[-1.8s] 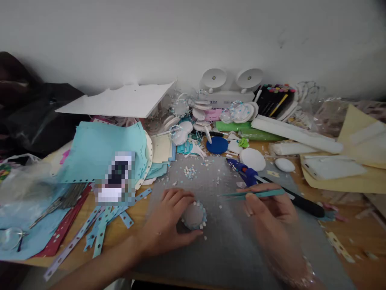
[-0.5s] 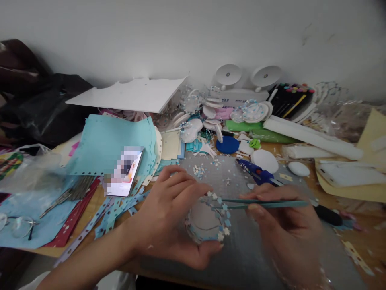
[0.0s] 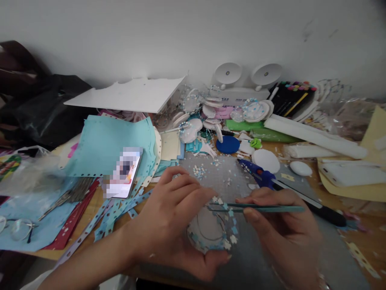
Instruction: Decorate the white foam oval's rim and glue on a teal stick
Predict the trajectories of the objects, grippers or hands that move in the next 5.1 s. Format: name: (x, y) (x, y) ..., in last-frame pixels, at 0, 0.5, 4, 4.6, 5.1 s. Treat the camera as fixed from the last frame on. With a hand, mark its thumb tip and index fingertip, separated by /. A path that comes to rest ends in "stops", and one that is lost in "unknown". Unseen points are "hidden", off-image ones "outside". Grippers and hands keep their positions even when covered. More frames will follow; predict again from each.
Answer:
white foam oval with flower-decorated rim: (212, 225) (204, 228) (202, 209) stops
teal tweezers: (258, 209) (261, 201) hidden (259, 218) (260, 221)
left hand: (225, 254)/(222, 200) (215, 255)/(215, 202) (214, 237)/(212, 190) (217, 230)/(223, 218) (206, 202)/(206, 207)
right hand: (244, 209)/(257, 205) (252, 201)/(263, 199) unknown

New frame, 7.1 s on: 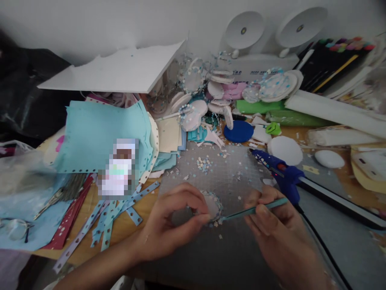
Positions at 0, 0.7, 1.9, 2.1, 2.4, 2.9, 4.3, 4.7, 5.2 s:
teal tweezers: (255, 210) (254, 207) (236, 283) outside outside (201, 235) (211, 219) stops
blue hot glue gun: (279, 169) (279, 169) (279, 169) (279, 169) (279, 169) (293, 161) (292, 199) (294, 201) (294, 201)
left hand: (206, 218)/(211, 219) (108, 192)/(108, 175) (250, 283)/outside (252, 281)/outside (225, 261)/outside (214, 203)/(201, 222) (213, 221)/(196, 231) stops
right hand: (256, 207)/(265, 210) (252, 209)/(257, 204) outside unknown

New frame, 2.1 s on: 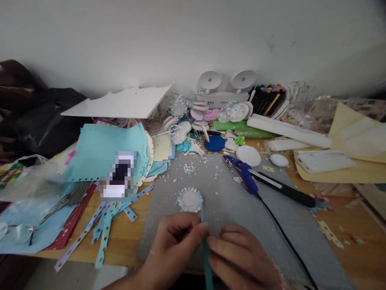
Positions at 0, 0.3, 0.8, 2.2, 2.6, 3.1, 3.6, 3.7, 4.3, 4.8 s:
teal tweezers: (206, 246) (185, 241) (181, 208) (188, 199) (188, 200) (188, 200) (188, 200) (188, 200) (181, 221) (206, 238)
blue hot glue gun: (242, 170) (242, 170) (249, 162) (242, 183) (242, 184) (242, 184) (242, 178) (248, 170) (259, 182) (259, 181)
left hand: (206, 222)/(201, 250) (192, 215)/(188, 238) (189, 187)/(181, 202) (190, 201)/(177, 205) (189, 202)/(178, 205) (189, 202)/(178, 205) (190, 202)/(177, 207) (190, 201)/(175, 208) (185, 196)/(189, 214) (205, 205)/(195, 227)

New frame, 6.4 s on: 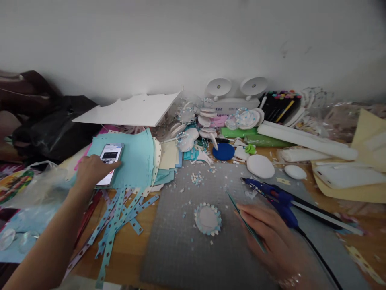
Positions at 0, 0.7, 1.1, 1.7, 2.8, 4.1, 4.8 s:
teal tweezers: (246, 222) (249, 187) (236, 194) (232, 201) (230, 201) (227, 199) (238, 189)
left hand: (122, 162)/(99, 163) (204, 207)/(201, 216) (200, 206)/(191, 219) (201, 212)/(195, 224) (199, 213)/(194, 225) (198, 214)/(192, 226) (199, 204)/(191, 219)
right hand: (245, 220)/(236, 215) (241, 188)/(245, 188) (234, 192)/(239, 195) (226, 201)/(231, 202) (226, 200)/(228, 201) (223, 200)/(225, 201) (233, 190)/(238, 189)

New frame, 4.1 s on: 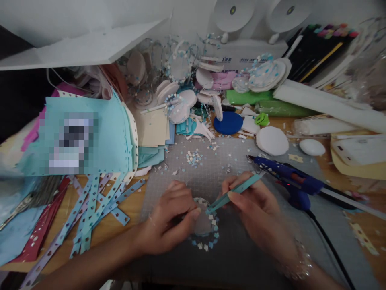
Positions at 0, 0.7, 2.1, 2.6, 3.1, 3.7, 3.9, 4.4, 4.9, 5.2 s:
teal tweezers: (236, 191) (252, 177) (260, 184) (249, 204) (247, 204) (246, 201) (244, 201) (234, 196) (238, 191) (254, 190)
left hand: (195, 210)/(188, 227) (196, 197)/(186, 215) (212, 246)/(208, 201) (197, 207)/(201, 206) (196, 206)/(201, 209) (199, 207)/(203, 208) (199, 209)/(204, 209) (202, 217)/(205, 217) (200, 215)/(206, 215) (187, 200)/(190, 214)
right hand: (230, 192)/(234, 193) (245, 177)/(250, 176) (242, 183)/(255, 185) (235, 206)/(247, 207) (237, 204)/(246, 204) (235, 203)/(245, 203) (234, 203)/(244, 203) (232, 196)/(236, 199) (239, 192)/(244, 195) (244, 193)/(253, 195)

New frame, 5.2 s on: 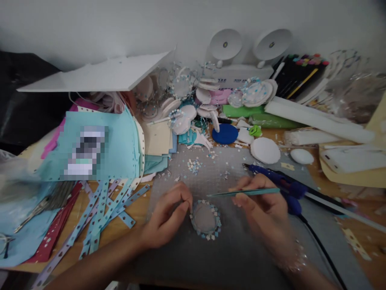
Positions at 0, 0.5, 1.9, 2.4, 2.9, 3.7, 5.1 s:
teal tweezers: (245, 193) (209, 246) (185, 228) (185, 227) (185, 227) (186, 233) (186, 233)
blue hot glue gun: (285, 184) (285, 184) (284, 187) (291, 180) (299, 172) (251, 189) (249, 189)
left hand: (189, 201)/(192, 214) (192, 205)/(188, 225) (194, 209)/(179, 225) (194, 208)/(179, 224) (194, 211)/(178, 222) (196, 218)/(178, 227) (196, 219)/(178, 228)
right hand: (237, 195)/(245, 196) (209, 228)/(196, 242) (274, 201)/(283, 202) unknown

